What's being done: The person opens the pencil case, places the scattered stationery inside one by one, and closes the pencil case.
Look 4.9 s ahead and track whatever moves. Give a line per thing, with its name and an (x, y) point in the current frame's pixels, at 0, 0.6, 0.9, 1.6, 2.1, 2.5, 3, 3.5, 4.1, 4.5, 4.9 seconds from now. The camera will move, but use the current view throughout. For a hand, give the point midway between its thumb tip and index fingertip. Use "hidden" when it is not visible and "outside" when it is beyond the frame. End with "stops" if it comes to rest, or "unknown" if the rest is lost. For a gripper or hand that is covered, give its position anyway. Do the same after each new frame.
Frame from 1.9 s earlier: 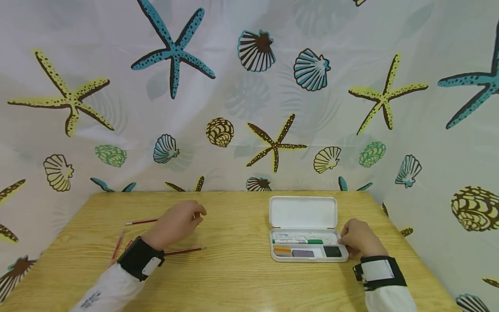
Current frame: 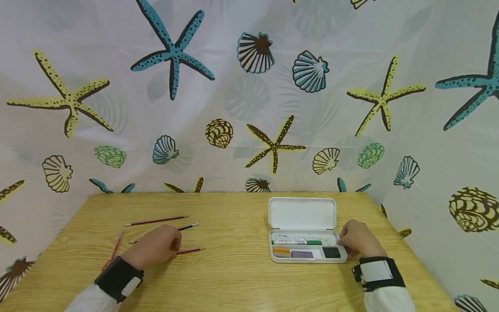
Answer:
red pencil: (168, 255) (167, 253) (167, 251) (180, 241) (203, 233) (233, 232) (263, 229) (282, 234) (293, 236) (298, 241) (299, 237)
left hand: (183, 249) (182, 246) (183, 245) (193, 237) (215, 229) (241, 229) (267, 226) (283, 230) (292, 234) (297, 237) (301, 235)

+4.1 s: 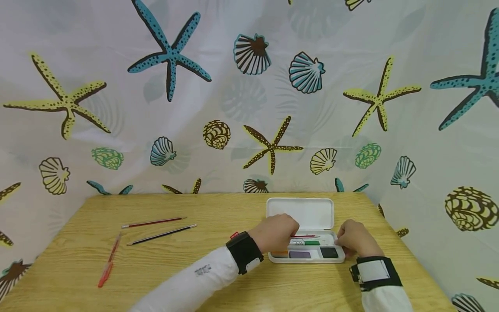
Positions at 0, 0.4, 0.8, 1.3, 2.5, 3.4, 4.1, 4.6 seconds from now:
red pencil: (291, 237) (295, 241) (296, 238) (297, 236) (301, 238) stops
left hand: (290, 235) (295, 238) (299, 236) (300, 232) (305, 234) (303, 237) (299, 233) (297, 227)

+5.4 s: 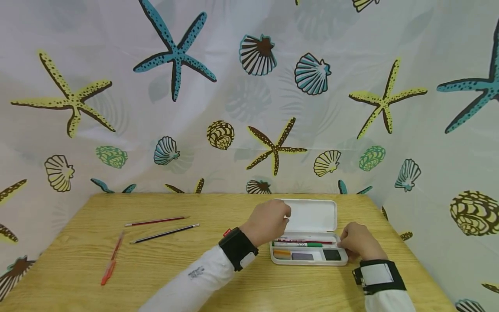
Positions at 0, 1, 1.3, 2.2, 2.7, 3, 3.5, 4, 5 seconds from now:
left hand: (288, 217) (248, 210) (234, 208) (197, 207) (182, 219) (180, 225) (179, 229) (179, 230) (182, 227)

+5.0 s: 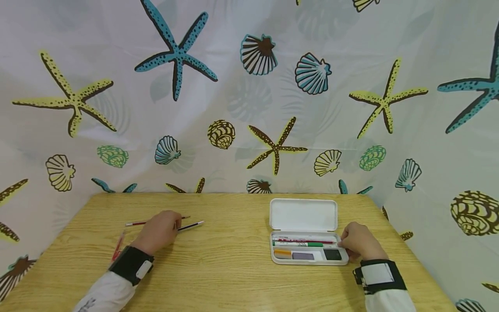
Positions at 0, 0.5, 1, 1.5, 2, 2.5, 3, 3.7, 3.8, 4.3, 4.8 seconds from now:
dark blue pencil: (171, 232) (186, 227) (208, 221) (239, 220) (265, 223) (278, 225) (297, 225) (304, 226) (304, 227) (305, 231) (305, 236)
left hand: (183, 226) (197, 222) (218, 217) (247, 216) (269, 219) (280, 221) (295, 222) (305, 226) (306, 226) (307, 230) (306, 233)

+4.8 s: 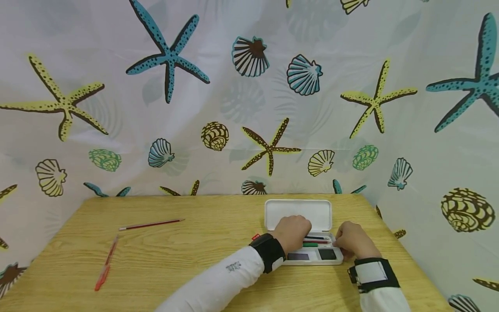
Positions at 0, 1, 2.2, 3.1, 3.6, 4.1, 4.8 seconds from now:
left hand: (301, 233) (303, 236) (301, 223) (234, 201) (185, 191) (165, 189) (166, 201)

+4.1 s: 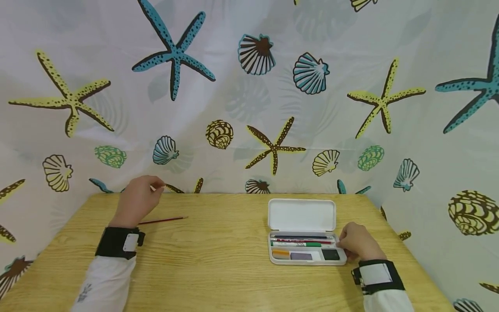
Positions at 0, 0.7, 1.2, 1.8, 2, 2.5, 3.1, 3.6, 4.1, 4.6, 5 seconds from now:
red and black striped pencil: (157, 221) (157, 221) (157, 221) (157, 221) (156, 221) (156, 223) (158, 219) (163, 215) (189, 207) (228, 205) (269, 212)
left hand: (170, 186) (170, 199) (171, 207) (173, 214) (173, 215) (170, 219) (173, 214) (178, 209) (203, 203) (241, 204) (277, 209)

